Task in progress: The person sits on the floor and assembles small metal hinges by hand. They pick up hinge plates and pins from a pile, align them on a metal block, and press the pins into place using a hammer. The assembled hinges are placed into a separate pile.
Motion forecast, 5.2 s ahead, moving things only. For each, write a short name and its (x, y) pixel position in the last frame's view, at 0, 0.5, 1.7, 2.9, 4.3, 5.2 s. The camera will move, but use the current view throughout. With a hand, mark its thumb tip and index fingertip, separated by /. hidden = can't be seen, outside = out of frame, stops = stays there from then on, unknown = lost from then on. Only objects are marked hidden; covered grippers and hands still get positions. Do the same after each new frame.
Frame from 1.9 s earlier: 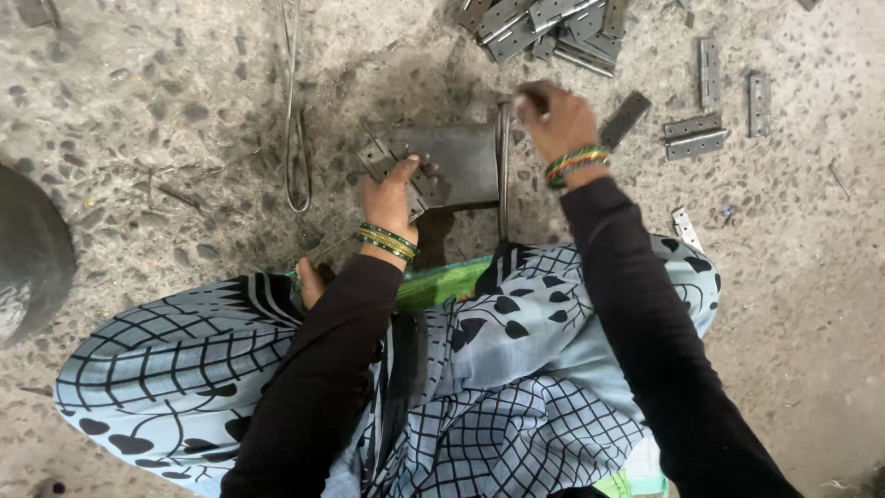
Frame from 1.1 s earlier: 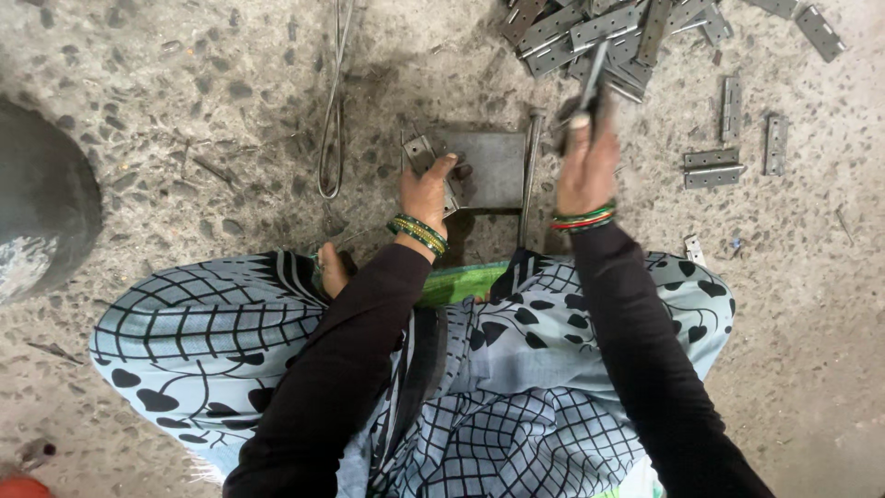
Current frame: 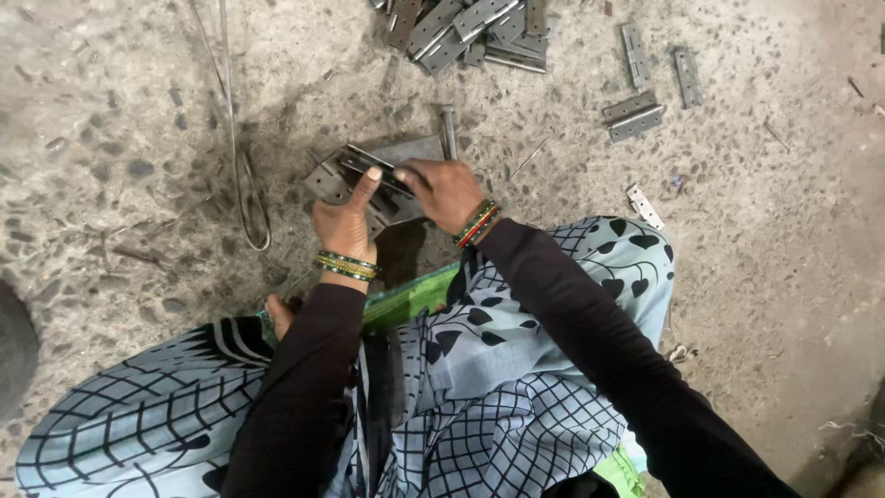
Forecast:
stack of metal hinges: (346, 191) (360, 179) (382, 195) (359, 188) (366, 187) (358, 190)
metal hinge: (378, 166) (399, 153) hidden hidden hidden hidden
metal hinge: (633, 116) (633, 116) (506, 122) hidden hidden hidden
metal hinge: (686, 76) (686, 76) (686, 76) (686, 76) (698, 73) (519, 87)
left hand: (373, 175)/(342, 185) (374, 171)/(351, 159) (389, 177)/(389, 174) (373, 175)/(363, 168) (373, 183)/(362, 178) (370, 179)/(357, 178)
right hand: (404, 177)/(406, 171) (424, 148)/(422, 145) (511, 125)/(524, 108) (600, 3)/(585, 21) (641, 44)/(664, 37) outside

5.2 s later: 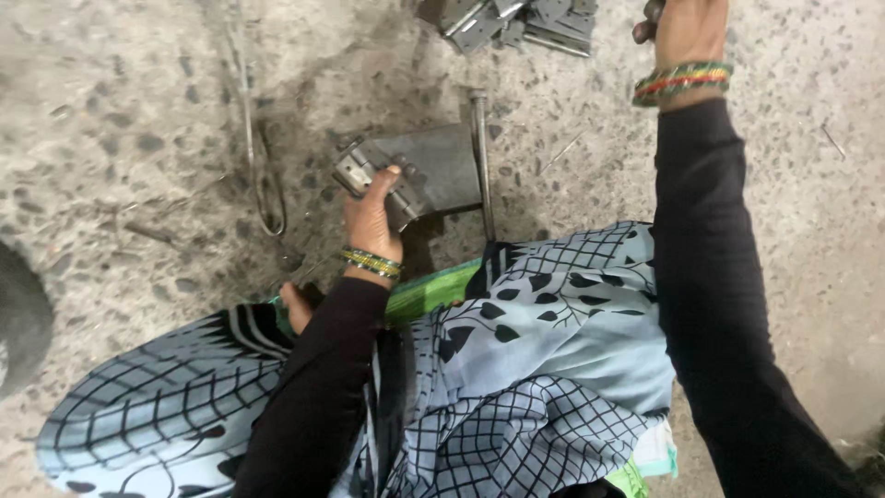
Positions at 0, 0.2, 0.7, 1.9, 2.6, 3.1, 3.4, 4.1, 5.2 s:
long steel bolt used as a hammer: (483, 166) (483, 166) (483, 166) (483, 166) (483, 166) (472, 131) (498, 144) (416, 165) (636, 152)
stack of metal hinges: (378, 181) (358, 180) (365, 185) (370, 162) (368, 175) (406, 152) (419, 158) (426, 143) (426, 143)
metal hinge: (567, 74) (508, 78) (418, 166) (398, 149) (406, 155) hidden hidden hidden hidden
left hand: (392, 171)/(377, 167) (373, 168)/(362, 166) (383, 170)/(351, 161) (380, 152)/(349, 159) (382, 164)/(372, 153) (436, 174)/(402, 123) (448, 176)/(424, 129) (448, 170)/(426, 116) (445, 172)/(429, 118)
right hand: outside (512, 103)/(493, 75) (441, 159)/(443, 153) (424, 154)/(432, 153) (417, 192)/(411, 169) (477, 166)/(493, 159) (514, 132)/(498, 153) (450, 190)/(466, 167) (589, 211)/(556, 205)

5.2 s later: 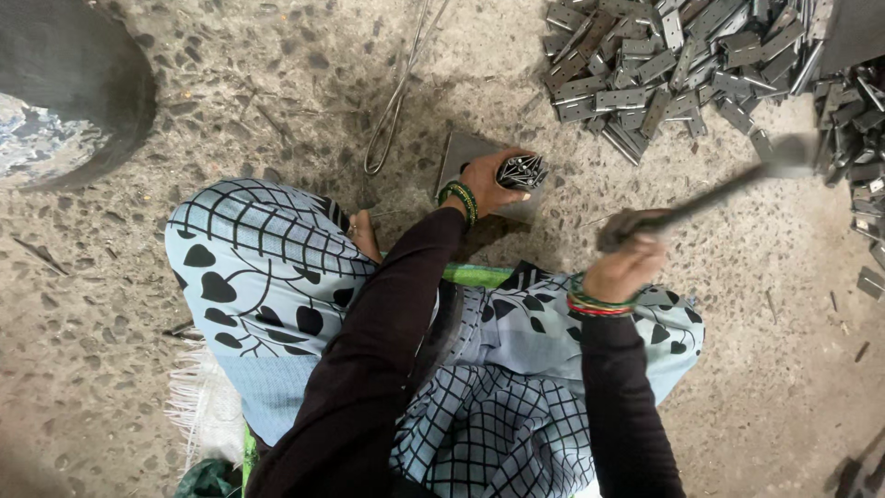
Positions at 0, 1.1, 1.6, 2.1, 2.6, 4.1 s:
long steel bolt used as a hammer: (705, 198) (525, 188) (592, 203) (586, 211) (600, 179) (586, 209)
stack of metal hinges: (521, 173) (520, 173) (481, 152) outside hidden hidden
left hand: (525, 198)/(532, 158) (524, 201)/(524, 164) (499, 141)/(491, 131) outside outside (704, 86)/(735, 63)
right hand: (654, 234)/(629, 226) (547, 223)/(549, 219) (583, 210)/(576, 227) (563, 219)/(574, 229) (562, 196)/(576, 187) (550, 176)/(546, 176)

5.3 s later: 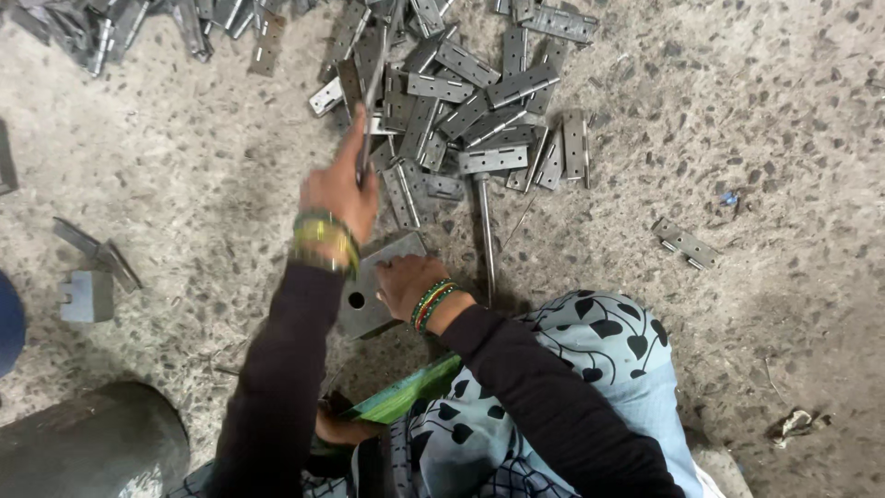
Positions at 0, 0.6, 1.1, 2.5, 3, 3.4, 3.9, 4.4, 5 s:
long looped wire tongs: (376, 86) (371, 53) (340, 234) (198, 334) stops
stack of metal hinges: hidden hidden hidden (309, 328) (353, 285) (327, 304) (318, 307) (330, 299) (323, 305)
metal hinge: hidden hidden hidden (344, 218) (371, 297) (346, 296) (331, 297) (341, 278) hidden
left hand: (373, 171)/(357, 98) (380, 142)/(368, 69) (345, 332)/(326, 272) (325, 328)/(313, 309) (368, 282)/(364, 280) (339, 300)/(346, 284) (325, 304)/(337, 294) (326, 299)/(336, 289) (307, 299)/(320, 285)
right hand: (381, 297)/(386, 274) (385, 286)/(389, 259) (409, 295)/(411, 273) (369, 235)/(352, 217) (372, 310)/(364, 285) (357, 309)/(365, 289) (348, 307)/(355, 293) (354, 279)/(366, 267) (389, 199)/(412, 174)

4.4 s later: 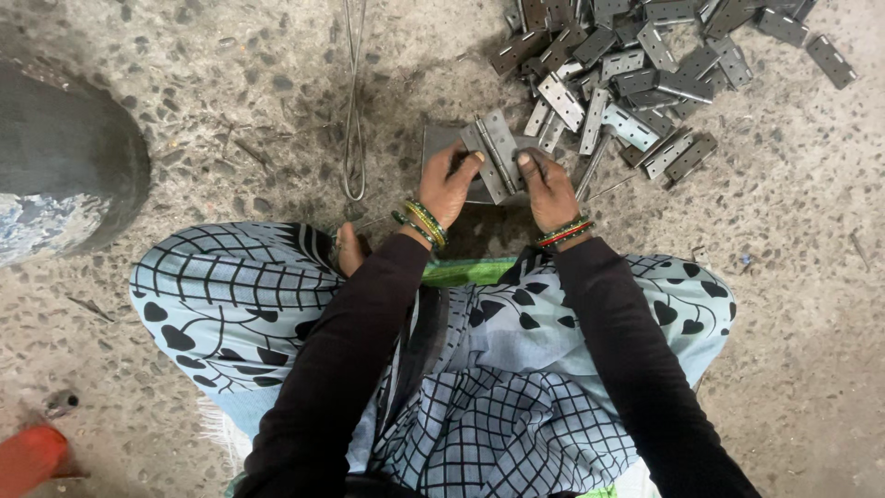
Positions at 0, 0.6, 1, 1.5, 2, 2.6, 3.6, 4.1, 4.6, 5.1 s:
stack of metal hinges: (477, 160) (454, 163) (448, 166) (439, 169) (449, 168) (451, 177) (441, 171) (446, 156) (444, 161) (451, 169)
metal hinge: hidden hidden (609, 102) (494, 168) (496, 164) hidden hidden hidden hidden hidden
metal hinge: hidden hidden hidden hidden hidden (553, 104) (481, 165) (467, 180) hidden hidden
left hand: (482, 157)/(483, 157) (459, 145)/(454, 146) (468, 148)/(453, 151) (463, 154)/(448, 152) (476, 161)/(443, 169) (471, 158)/(466, 154) (469, 160)/(450, 169) (468, 145)/(461, 150) (468, 148)/(458, 145) (472, 152)/(465, 155)
right hand: (521, 157)/(515, 158) (560, 119)/(590, 113) (607, 105)/(623, 98) (506, 190)/(513, 155) (524, 161)/(531, 154) (552, 122)/(576, 92) (492, 174)/(499, 166) (489, 163)/(488, 151) (546, 132)/(569, 139) (550, 132)/(578, 123)

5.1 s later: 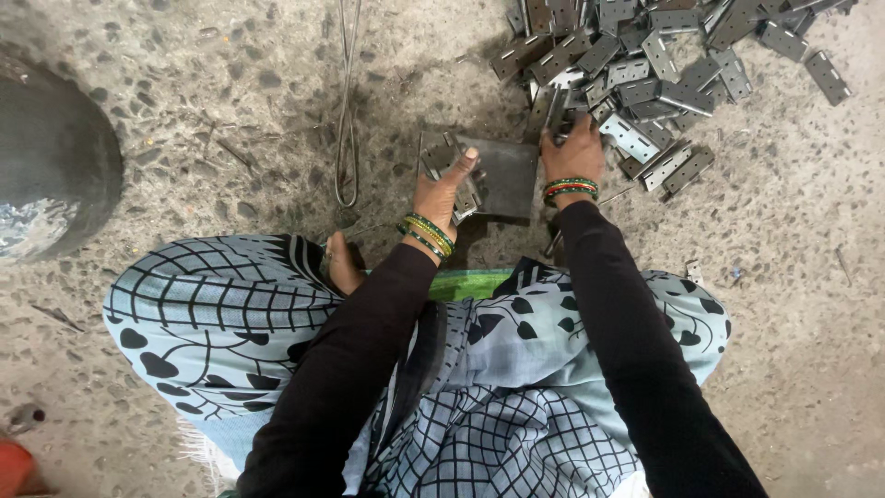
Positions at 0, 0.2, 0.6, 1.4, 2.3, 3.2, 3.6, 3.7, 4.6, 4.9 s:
long steel bolt used as a hammer: (553, 241) (553, 241) (553, 241) (553, 241) (553, 241) (553, 241) (553, 241) (553, 241) (579, 164) (512, 147)
stack of metal hinges: (451, 173) (446, 173) (437, 168) (437, 161) (443, 165) (447, 163) (453, 166) (458, 163) (482, 160) (484, 163)
metal hinge: hidden hidden hidden (549, 138) (501, 160) (494, 161) (508, 146) (503, 138) hidden hidden
left hand: (475, 157)/(465, 157) (468, 156)/(457, 153) (463, 160)/(457, 159) (462, 150)/(418, 167) (466, 156)/(448, 156) (481, 163)/(446, 160) (481, 158)/(464, 146) (479, 154)/(468, 143) (500, 180)/(488, 146) (493, 178)/(487, 141)
right hand: (551, 133)/(580, 125) (575, 117)/(588, 112) (519, 143)/(518, 141) (553, 148)/(567, 131) (500, 188)/(519, 157) (516, 175)/(512, 173) (539, 155)/(533, 144) (520, 168)/(518, 145) (571, 176)/(565, 189) (525, 198)/(515, 194)

